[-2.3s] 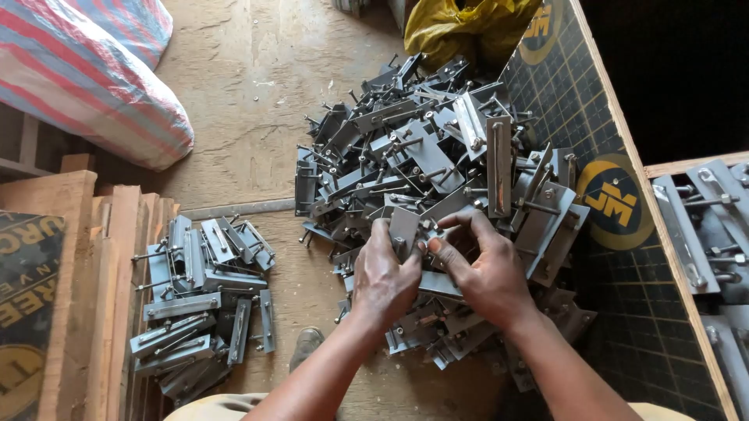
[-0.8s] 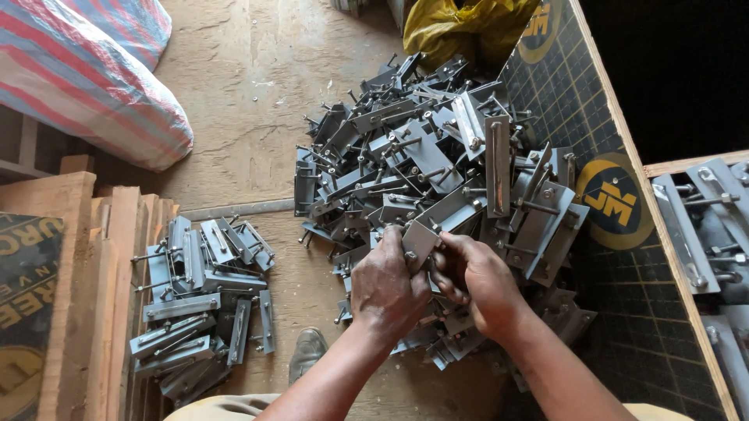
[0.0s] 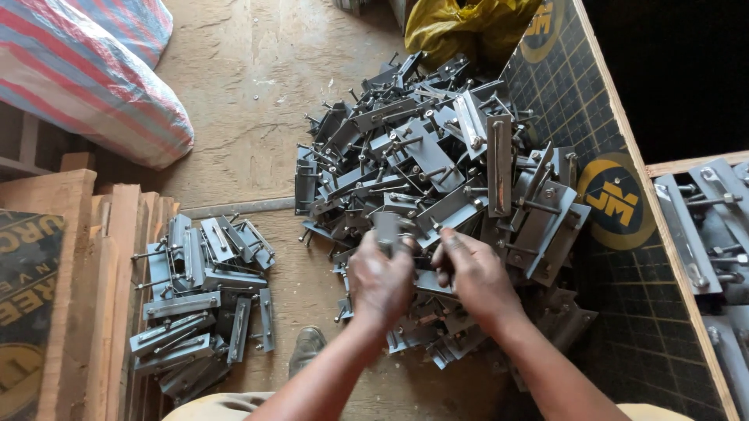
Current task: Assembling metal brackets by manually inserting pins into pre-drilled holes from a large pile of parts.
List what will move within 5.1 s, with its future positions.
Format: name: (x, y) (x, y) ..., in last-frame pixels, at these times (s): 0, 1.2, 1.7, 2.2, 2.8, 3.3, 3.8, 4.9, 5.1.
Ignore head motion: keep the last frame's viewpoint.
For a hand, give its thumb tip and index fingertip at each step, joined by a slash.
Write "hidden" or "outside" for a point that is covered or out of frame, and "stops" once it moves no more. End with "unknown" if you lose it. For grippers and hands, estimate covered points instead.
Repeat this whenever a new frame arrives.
gray metal bracket with bolts: (390, 240) (377, 275) (389, 281) (390, 281) (389, 281) (391, 281) (389, 278) (366, 236) (376, 223)
left hand: (413, 245)/(401, 246) (377, 256)/(386, 241) (392, 243)/(390, 240) (389, 238)/(389, 239) (390, 240)/(390, 238) (392, 240)/(392, 235) (387, 232)/(389, 238) (381, 218)/(365, 239) (364, 255)/(362, 231)
right hand: (446, 229)/(434, 267) (395, 294)/(397, 275) (398, 298)/(396, 265) (406, 289)/(392, 265) (400, 299)/(387, 259) (397, 297)/(393, 265) (400, 295)/(386, 267) (405, 285)/(410, 236) (427, 277)/(418, 239)

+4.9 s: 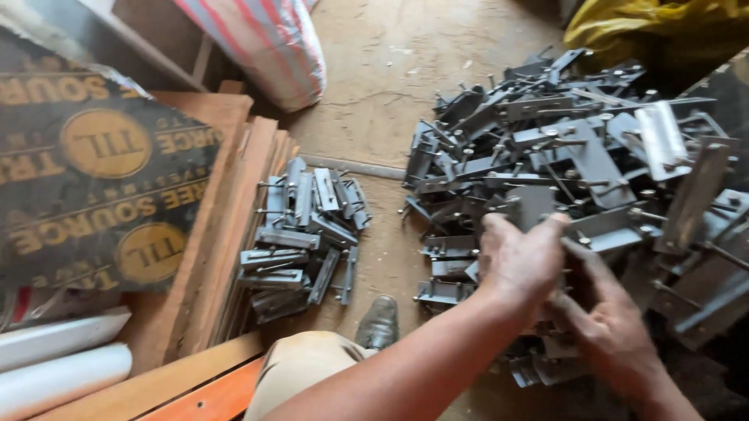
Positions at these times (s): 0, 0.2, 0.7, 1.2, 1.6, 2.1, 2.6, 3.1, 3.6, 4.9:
gray metal bracket with bolts: (534, 228) (556, 218) (404, 245) (336, 270) (341, 275) stops
gray metal bracket with bolts: (446, 294) (446, 294) (446, 294) (446, 294) (447, 289) (436, 282) (478, 274) (612, 280) (574, 246) (599, 262)
left hand: (562, 215)/(516, 231) (551, 247)/(539, 222) (397, 256)/(404, 229) (339, 288)/(331, 268) (346, 287)/(330, 273) (359, 283)/(350, 282) (431, 234)/(435, 255) (627, 201)/(551, 195) (578, 195)/(562, 203) (608, 215)/(603, 231)
right hand: (547, 291)/(558, 242) (571, 291)/(567, 248) (415, 278)/(421, 259) (341, 293)/(351, 275) (416, 301)/(420, 289) (442, 287)/(442, 289) (497, 264)/(481, 255) (595, 262)/(571, 249) (649, 236)/(627, 225) (638, 233)/(615, 264)

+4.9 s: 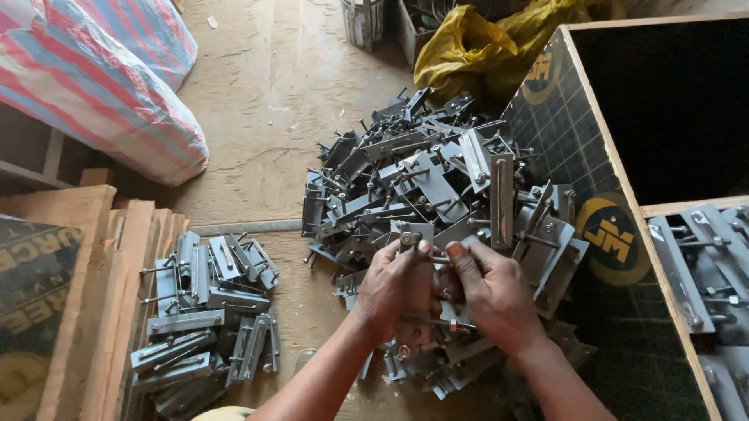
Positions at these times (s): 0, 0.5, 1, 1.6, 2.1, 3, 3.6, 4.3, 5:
gray metal bracket with bolts: (414, 287) (416, 290) (430, 301) (440, 297) (436, 289) (413, 269) (417, 271) stops
left hand: (427, 241)/(433, 253) (427, 243)/(427, 257) (438, 249)/(446, 260) (438, 235)/(439, 253) (450, 241)/(448, 246) (416, 220)/(416, 232) (415, 220)/(425, 233) (422, 222)/(413, 237) (424, 223)/(416, 237)
right hand: (450, 250)/(449, 278) (455, 245)/(444, 265) (455, 284)/(464, 273) (460, 262)/(454, 241) (476, 275)/(476, 256) (445, 295)/(446, 306) (443, 304)/(447, 289) stops

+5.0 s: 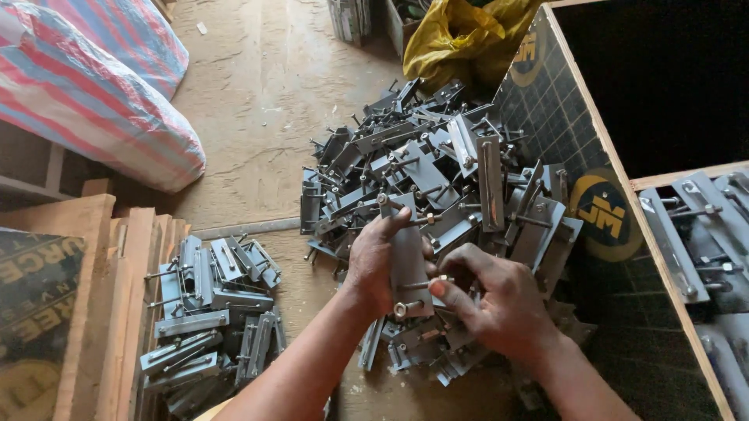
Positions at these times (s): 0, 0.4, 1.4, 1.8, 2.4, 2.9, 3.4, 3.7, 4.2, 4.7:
gray metal bracket with bolts: (407, 257) (407, 257) (428, 248) (430, 248) (436, 253) (436, 251) (434, 252) (422, 245) (390, 278) (409, 290)
left hand: (411, 209)/(405, 224) (413, 210)/(405, 220) (434, 252)/(417, 238) (429, 256)/(418, 234) (460, 256)/(426, 245) (431, 262)/(421, 245) (463, 253)/(423, 247) (463, 247)/(421, 237) (393, 256)/(362, 236) (410, 250)/(417, 241)
right hand: (432, 285)/(438, 276) (433, 294)/(435, 271) (471, 244)/(466, 253) (468, 253)/(463, 253) (474, 236)/(461, 280) (460, 261)/(463, 261) (475, 236)/(460, 279) (480, 238)/(454, 279) (417, 323)/(446, 315) (416, 310)/(425, 297)

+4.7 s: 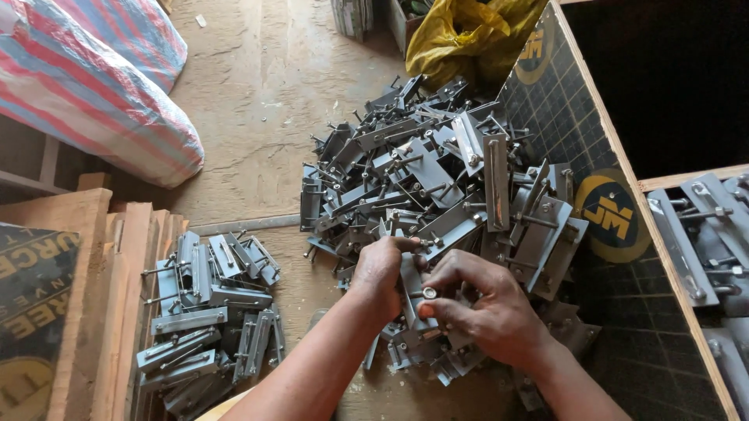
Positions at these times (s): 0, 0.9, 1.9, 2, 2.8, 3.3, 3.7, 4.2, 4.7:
left hand: (413, 247)/(420, 238) (412, 250)/(422, 243) (404, 249)/(412, 239) (403, 244)/(408, 236) (406, 246)/(411, 236) (409, 246)/(402, 242) (407, 246)/(409, 241) stops
right hand: (420, 307)/(429, 295) (417, 314)/(410, 280) (417, 311)/(420, 282) (433, 298)/(406, 277) (416, 299)/(424, 293) (408, 303)/(420, 302) (414, 312)/(419, 292) (418, 301)/(429, 294) (417, 308)/(414, 283)

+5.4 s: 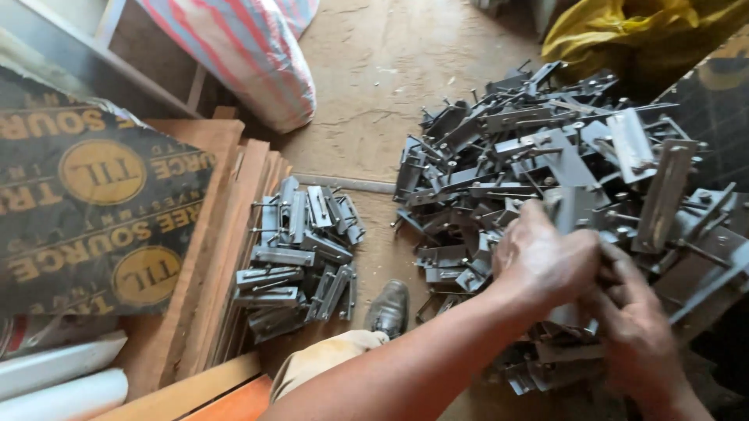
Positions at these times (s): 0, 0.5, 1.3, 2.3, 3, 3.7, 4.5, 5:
gray metal bracket with bolts: (572, 240) (422, 259) (326, 271) (319, 274) stops
gray metal bracket with bolts: (439, 327) (439, 327) (439, 327) (433, 326) (505, 277) (554, 238) (552, 239) (542, 222)
left hand: (582, 241)/(551, 218) (561, 232)/(570, 229) (320, 291)/(310, 286) (360, 280)/(358, 280) (512, 218)/(516, 249) (584, 220)/(571, 209) (598, 228)/(579, 212) (580, 210)/(556, 216)
right hand: (582, 282)/(587, 238) (513, 283)/(510, 246) (317, 310)/(329, 290) (433, 323)/(431, 336) (493, 288)/(485, 272) (589, 297)/(576, 253) (575, 281)/(580, 258) (615, 258)/(669, 223)

